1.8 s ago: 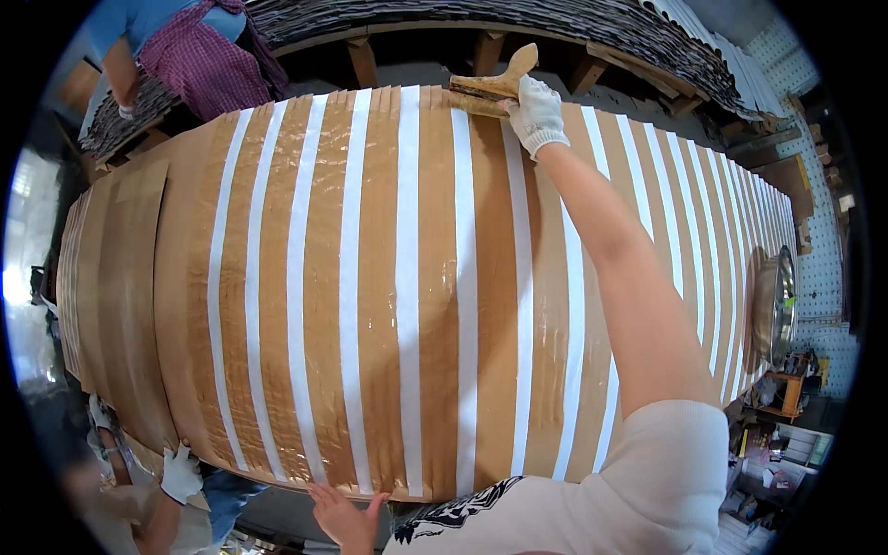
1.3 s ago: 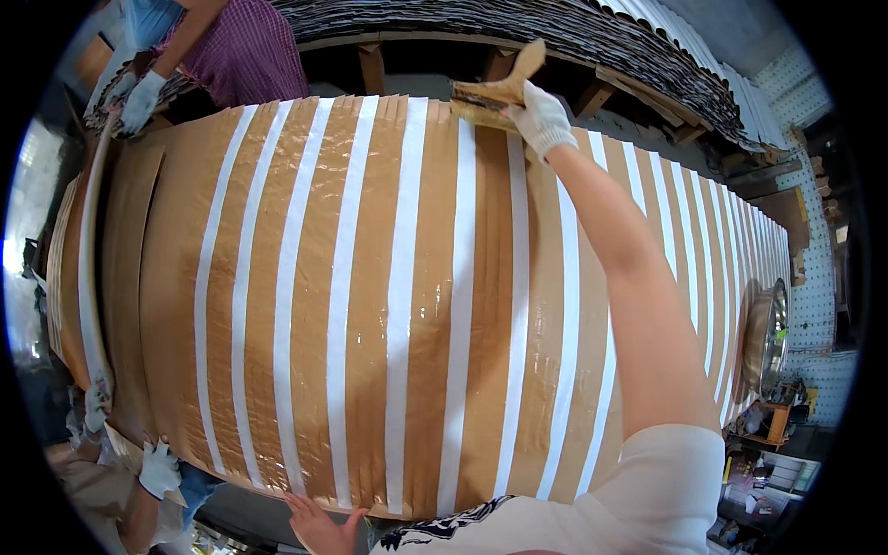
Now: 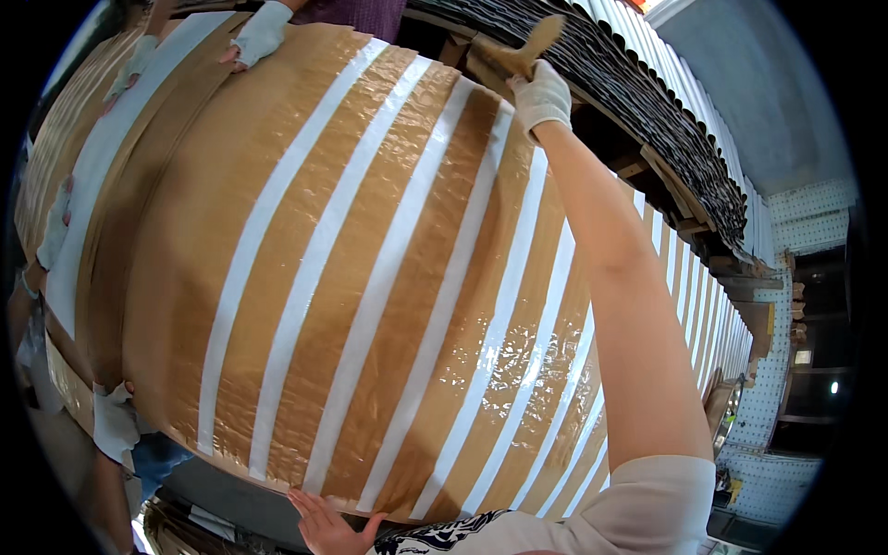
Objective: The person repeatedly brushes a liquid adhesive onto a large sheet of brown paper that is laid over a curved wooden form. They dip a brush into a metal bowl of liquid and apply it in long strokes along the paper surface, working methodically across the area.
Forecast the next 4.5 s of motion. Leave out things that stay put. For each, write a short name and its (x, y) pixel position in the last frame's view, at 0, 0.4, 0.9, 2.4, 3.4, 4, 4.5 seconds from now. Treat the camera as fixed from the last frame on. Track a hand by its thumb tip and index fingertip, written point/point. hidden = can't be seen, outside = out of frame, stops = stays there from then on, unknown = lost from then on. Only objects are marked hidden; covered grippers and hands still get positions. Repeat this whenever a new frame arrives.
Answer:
wide wooden-handled glue brush: (513, 58) (463, 96) (591, 153) (598, 286) (360, 383) (358, 447) (554, 467)
left hand: (382, 515)/(313, 492) (371, 510)/(306, 486) (378, 511)/(303, 487) (377, 491)/(304, 467) (334, 492)/(304, 461) (304, 490)/(296, 465) (292, 485)/(288, 460)
right hand: (511, 76)/(530, 72) (466, 97)/(473, 102) (585, 159)/(586, 155) (575, 304)/(591, 291) (365, 413)/(401, 386) (347, 470)/(372, 442) (539, 472)/(561, 458)

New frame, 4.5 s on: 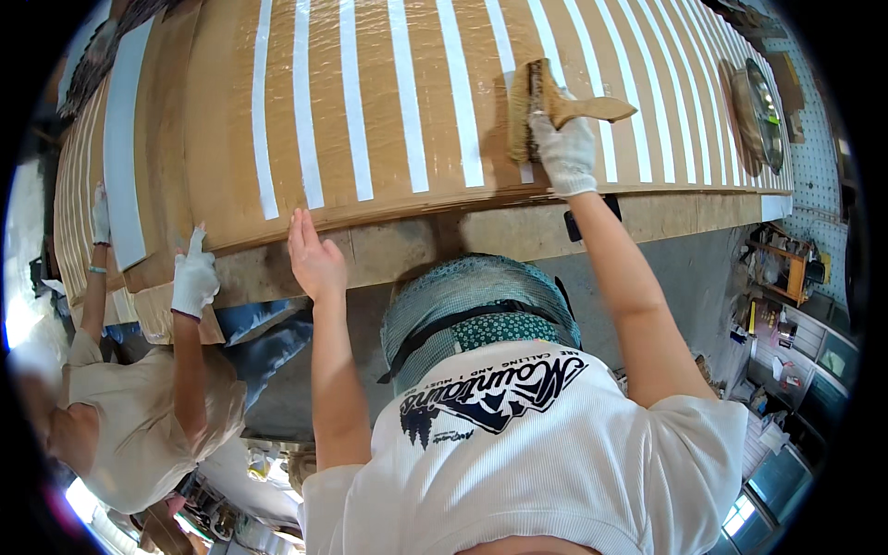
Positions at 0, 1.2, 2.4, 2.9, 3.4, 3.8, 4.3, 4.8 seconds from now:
wide wooden-handled glue brush: (548, 108) (539, 173) (440, 178) (524, 168) (602, 171) (769, 141) (768, 139) (772, 152)
left hand: (320, 243)/(304, 212) (414, 209)/(402, 190) (397, 227)/(387, 195) (402, 229)/(385, 200) (419, 215)/(400, 197) (567, 196)/(575, 196) (640, 189)/(643, 201) (646, 188)/(648, 192)
right hand: (531, 113)/(553, 101) (558, 165)/(540, 155) (461, 176)/(443, 158) (555, 168)/(534, 154) (616, 163)/(608, 150) (775, 146)/(759, 139) (767, 135)/(765, 144) (782, 150)/(774, 150)

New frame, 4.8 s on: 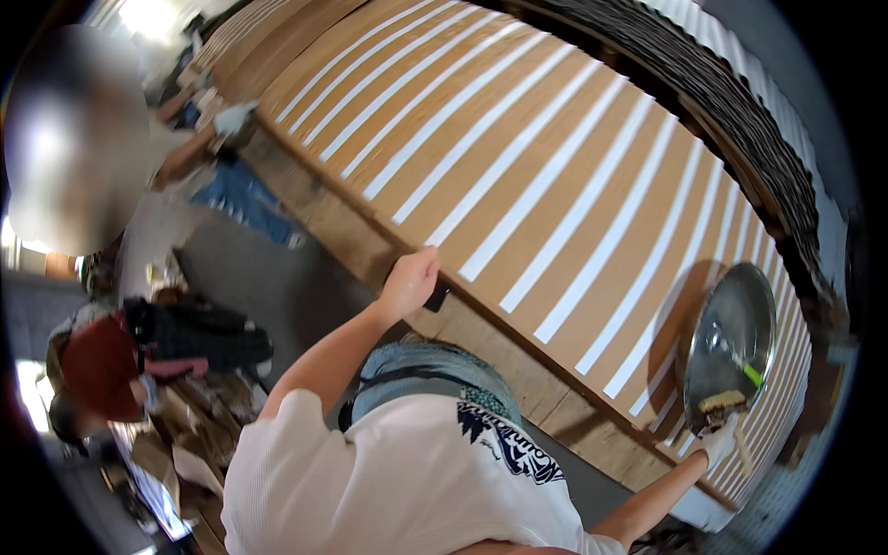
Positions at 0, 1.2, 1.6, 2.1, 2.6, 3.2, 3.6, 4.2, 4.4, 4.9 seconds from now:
wide wooden-handled glue brush: (727, 413) (474, 100) (535, 37) (469, 89) (430, 108) (395, 182) (418, 204) (553, 61) (562, 45) (456, 154)
left hand: (432, 265)/(427, 267) (326, 226)/(351, 205) (325, 242)/(344, 226) (335, 222)/(350, 211) (325, 185)/(325, 162) (337, 179)/(326, 175) (357, 198)/(329, 187) (345, 216)/(311, 178) (343, 218)/(309, 183) (353, 204)/(317, 172)
right hand: (740, 416)/(733, 415) (475, 106)/(495, 103) (534, 43)/(548, 37) (475, 95)/(474, 81) (423, 125)/(433, 113) (397, 188)/(404, 178) (429, 209)/(440, 192) (558, 70)/(570, 65) (572, 55)/(581, 51) (477, 163)/(474, 145)

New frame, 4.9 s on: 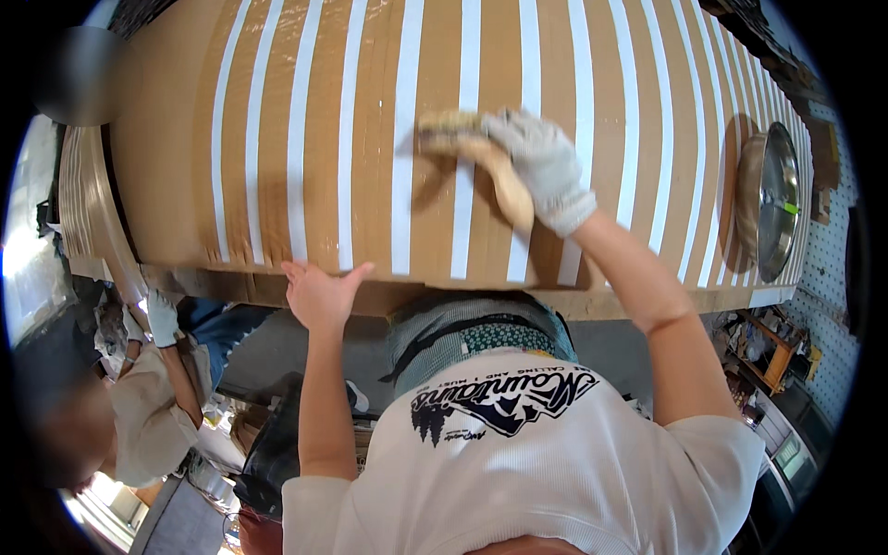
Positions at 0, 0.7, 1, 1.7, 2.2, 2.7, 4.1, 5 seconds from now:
wide wooden-handled glue brush: (472, 147) (512, 244) (528, 222) outside outside outside (392, 227) (387, 275)
left hand: (370, 269)/(294, 263) (385, 283)/(358, 259) (394, 280)/(391, 256) (387, 302)/(389, 289) (392, 318)/(395, 293) (400, 330)/(406, 302) (398, 294)/(406, 272) (313, 261)/(296, 250)
right hand: (505, 145)/(491, 124) (536, 254)/(537, 237) (546, 230)/(553, 211) outside outside outside (423, 197)/(390, 183) (411, 264)/(395, 250)

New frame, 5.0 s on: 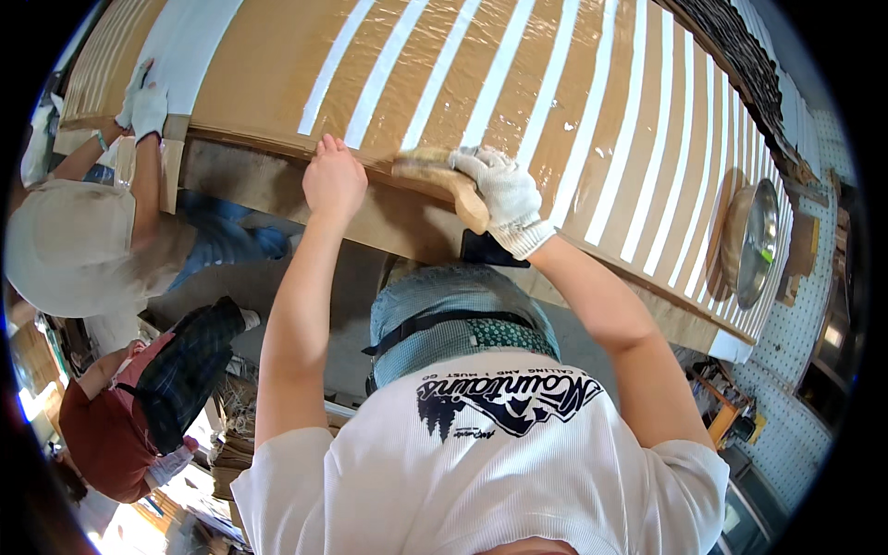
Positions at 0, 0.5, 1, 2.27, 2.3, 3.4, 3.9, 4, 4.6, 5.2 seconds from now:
wide wooden-handled glue brush: (440, 178) (547, 175) (614, 164) (636, 15) (638, 26) (616, 215) (609, 174) (619, 119) outside outside
left hand: (350, 157)/(332, 144) (405, 164)/(345, 157) (400, 167)/(341, 162) (362, 202)/(309, 167) (362, 199)/(310, 165) (401, 166)/(336, 154) (394, 175)/(332, 162) (388, 176)/(325, 156) (373, 213)/(303, 170) (376, 197)/(323, 167)
right hand: (469, 173)/(459, 154) (559, 192)/(565, 189) (610, 189)/(613, 174) (648, 33)/(651, 28) (647, 43)/(649, 36) (625, 224)/(623, 212) (623, 194)/(630, 192) (629, 142)/(641, 140) (644, 1)/outside (660, 0)/outside

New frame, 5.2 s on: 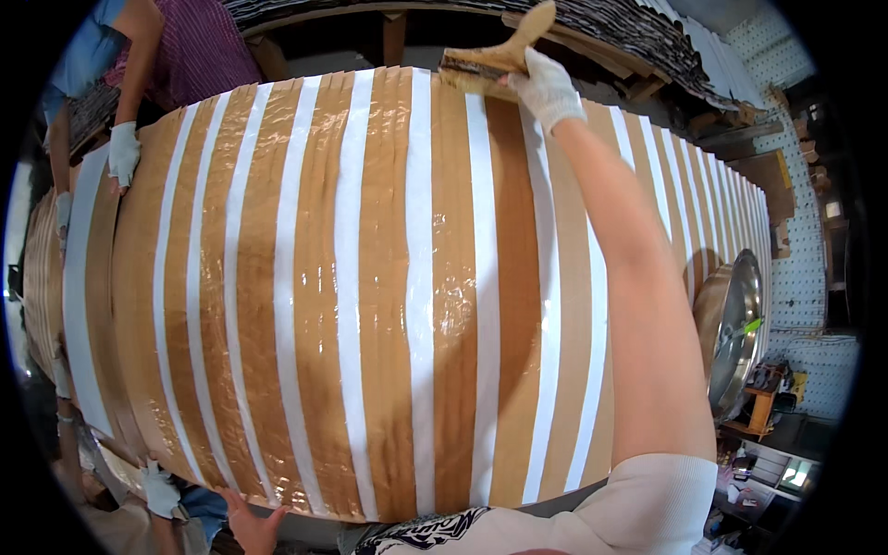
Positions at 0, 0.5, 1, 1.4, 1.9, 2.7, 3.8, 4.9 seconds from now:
wide wooden-handled glue brush: (490, 64) (479, 37) (186, 142) (495, 97) (231, 130) (568, 223) (598, 294) (229, 423)
left hand: (282, 505)/(235, 486) (299, 512)/(232, 489) (305, 509)/(239, 489) (300, 505)/(231, 486) (306, 504)/(236, 487) (300, 494)/(243, 484) (268, 505)/(245, 485) (257, 498)/(238, 481)
right hand: (512, 74)/(523, 63) (475, 51)/(490, 46) (182, 140)/(212, 122) (480, 101)/(509, 103) (217, 157)/(250, 137) (565, 220)/(590, 217) (572, 275)/(590, 277) (244, 448)/(267, 427)

